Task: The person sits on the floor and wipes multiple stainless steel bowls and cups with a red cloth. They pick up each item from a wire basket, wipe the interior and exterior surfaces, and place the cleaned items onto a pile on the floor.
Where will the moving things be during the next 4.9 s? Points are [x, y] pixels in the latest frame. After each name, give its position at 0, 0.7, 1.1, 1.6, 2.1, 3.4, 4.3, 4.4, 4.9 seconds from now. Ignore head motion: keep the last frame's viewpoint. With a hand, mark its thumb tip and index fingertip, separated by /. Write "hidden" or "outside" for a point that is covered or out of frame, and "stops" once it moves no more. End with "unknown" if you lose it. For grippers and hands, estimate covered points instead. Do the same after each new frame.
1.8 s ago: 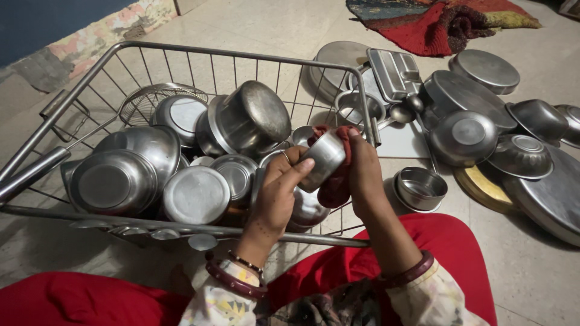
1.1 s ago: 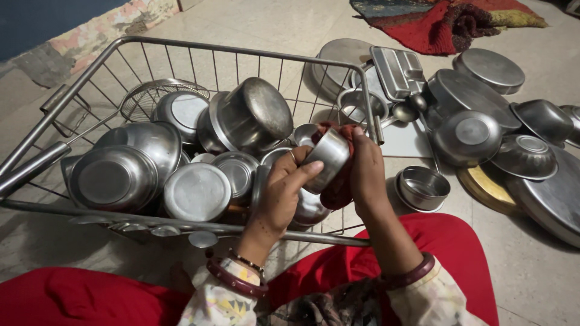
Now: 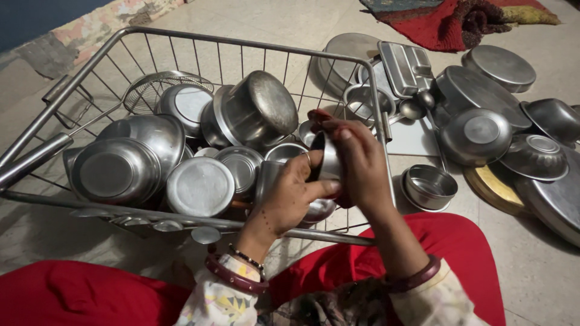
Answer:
red cloth: [322, 120] [344, 201] [358, 168] [334, 189] [292, 160] [290, 166] [312, 206] [310, 210] [320, 148]
small steel bowl: [326, 160] [329, 130] [316, 124] [309, 150] [293, 149] [283, 157] [286, 154] [284, 158] [291, 160]
left hand: [337, 184]/[345, 170] [332, 173]/[332, 163] [285, 153]/[294, 135] [285, 130]/[279, 117] [265, 129]/[292, 147] [256, 127]/[283, 138] [285, 132]/[285, 127] [279, 132]/[288, 133] [267, 127]/[301, 134]
right hand: [345, 129]/[327, 126] [342, 153]/[329, 161] [380, 127]/[368, 129] [332, 142]/[319, 141] [302, 191]/[279, 167] [302, 193]/[281, 181] [293, 186]/[290, 179] [297, 197]/[290, 188] [321, 131]/[325, 115]

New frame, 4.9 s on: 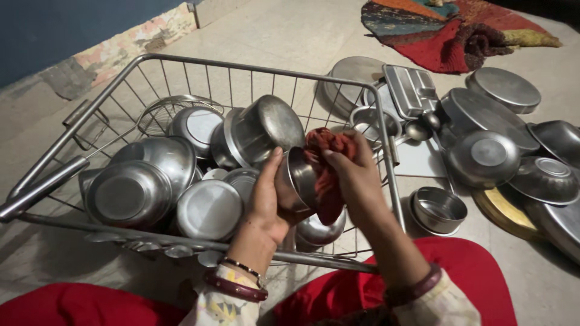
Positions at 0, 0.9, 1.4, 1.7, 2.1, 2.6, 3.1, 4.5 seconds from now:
red cloth: [326, 168] [300, 162] [299, 191] [313, 221] [298, 167] [290, 167] [290, 171] [322, 167]
small steel bowl: [298, 179] [292, 166] [291, 168] [286, 166] [292, 172] [288, 170] [290, 170] [302, 180]
left hand: [275, 148]/[308, 153] [276, 147]/[291, 149] [265, 145]/[293, 158] [286, 150]/[289, 145] [279, 147]/[289, 155] [269, 145]/[288, 153] [271, 144]/[290, 156] [290, 147]/[317, 149]
right hand: [327, 151]/[331, 136] [287, 208]/[294, 194] [292, 210]/[280, 183] [293, 196]/[286, 175] [294, 209]/[287, 193] [293, 210]/[285, 195] [293, 209]/[280, 194] [343, 144]/[332, 144]

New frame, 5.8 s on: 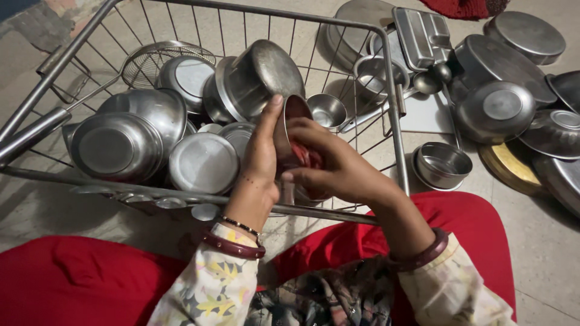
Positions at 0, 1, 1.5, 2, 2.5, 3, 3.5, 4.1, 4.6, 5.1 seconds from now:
red cloth: [306, 161] [311, 184] [320, 168] [349, 118] [290, 119] [292, 121] [340, 147] [338, 164] [307, 152] [298, 146]
small steel bowl: [293, 129] [285, 126] [294, 141] [302, 141] [293, 141] [294, 143] [316, 119] [299, 135] [290, 136] [298, 121]
left hand: [276, 100]/[302, 116] [295, 105]/[294, 101] [287, 106]/[297, 114] [271, 107]/[281, 110] [259, 101]/[295, 99] [274, 99]/[304, 100] [296, 111]/[296, 125] [262, 104]/[275, 106] [278, 103]/[301, 109] [276, 100]/[302, 108]
right hand: [290, 178]/[283, 139] [292, 167]/[285, 139] [291, 171]/[288, 145] [334, 121]/[342, 99] [291, 159]/[283, 129] [295, 146]/[292, 120] [360, 100]/[339, 100] [335, 117]/[318, 113] [300, 174]/[289, 149] [299, 171]/[295, 154]

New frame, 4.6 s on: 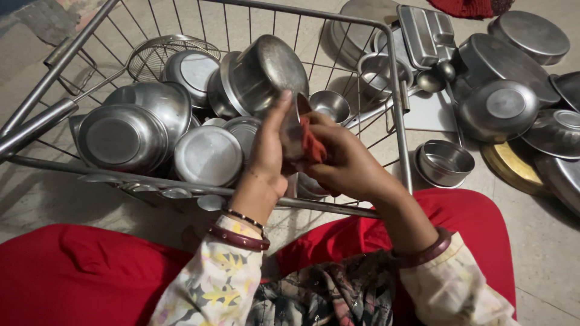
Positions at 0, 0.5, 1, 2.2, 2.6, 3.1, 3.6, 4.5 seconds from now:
red cloth: [313, 145] [304, 138] [306, 146] [311, 140] [306, 143] [306, 145] [362, 118] [341, 107]
small steel bowl: [295, 129] [305, 113] [300, 121] [297, 115] [302, 117] [299, 119] [317, 132] [313, 119]
left hand: [285, 94]/[308, 102] [282, 91]/[308, 100] [278, 92]/[293, 98] [293, 96]/[303, 97] [287, 94]/[305, 104] [276, 94]/[296, 104] [297, 98]/[307, 106] [304, 100]/[301, 125]
right hand: [306, 167]/[294, 141] [304, 164]/[301, 147] [302, 166]/[295, 149] [303, 162]/[293, 135] [295, 164]/[297, 144] [301, 166]/[301, 148] [345, 109]/[343, 96] [320, 114]/[331, 91]

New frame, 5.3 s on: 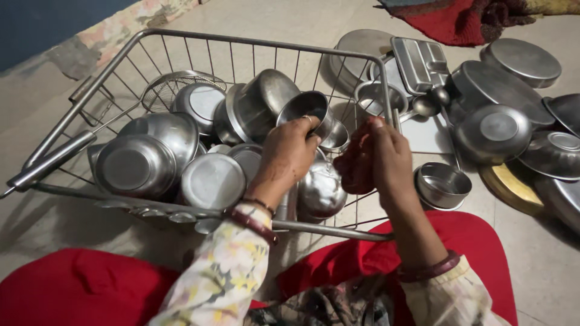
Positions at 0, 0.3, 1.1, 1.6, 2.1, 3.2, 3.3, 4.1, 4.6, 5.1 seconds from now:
red cloth: [358, 161] [386, 151] [502, 146] [501, 145] [492, 147] [298, 120] [289, 118] [293, 123] [291, 127] [345, 165]
small steel bowl: [305, 116] [317, 129] [334, 139] [334, 139] [334, 139] hidden hidden hidden hidden hidden
small steel bowl with ridged rim: [443, 184] [443, 184] [443, 184] [445, 179] [450, 178] hidden hidden hidden hidden [320, 146]
left hand: [321, 136]/[320, 123] [323, 133]/[327, 135] [465, 158]/[467, 153] [433, 182]/[434, 175] [452, 165]/[449, 162] [277, 127]/[298, 123] [268, 126]/[294, 117] [271, 124]/[303, 119] [266, 129]/[296, 121] [304, 133]/[296, 159]
right hand: [377, 121]/[360, 135] [414, 116]/[394, 124] [558, 127]/[532, 130] [552, 130]/[532, 124] [542, 134]/[524, 127] [302, 159]/[296, 136] [291, 168]/[283, 143] [288, 167]/[285, 147] [285, 170]/[280, 147] [358, 113]/[335, 117]

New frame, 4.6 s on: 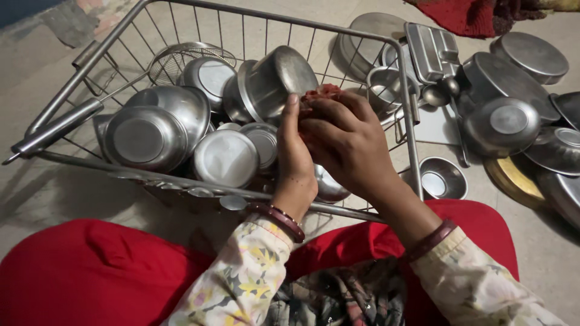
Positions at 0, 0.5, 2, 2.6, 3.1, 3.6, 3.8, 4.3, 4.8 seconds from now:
red cloth: [319, 98] [363, 144] [348, 96] [355, 97] [347, 95] [372, 152] [372, 158] [365, 147] [373, 159]
small steel bowl with ridged rim: hidden [347, 119] [329, 129] [336, 132] [333, 134] [363, 111] [368, 109] [337, 86] [337, 113]
left hand: [292, 98]/[322, 93] [331, 105]/[321, 132] [302, 94]/[325, 119] [325, 104]/[344, 120] [332, 110]/[333, 129] [345, 118]/[343, 112] [360, 126]/[360, 113] [346, 125]/[341, 115] [295, 105]/[313, 97]
right hand: [309, 142]/[306, 118] [382, 90]/[356, 95] [346, 101]/[343, 90] [360, 99]/[352, 93] [355, 104]/[346, 96] [381, 105]/[354, 124] [372, 109]/[351, 132] [374, 112]/[357, 118] [389, 99]/[363, 102]

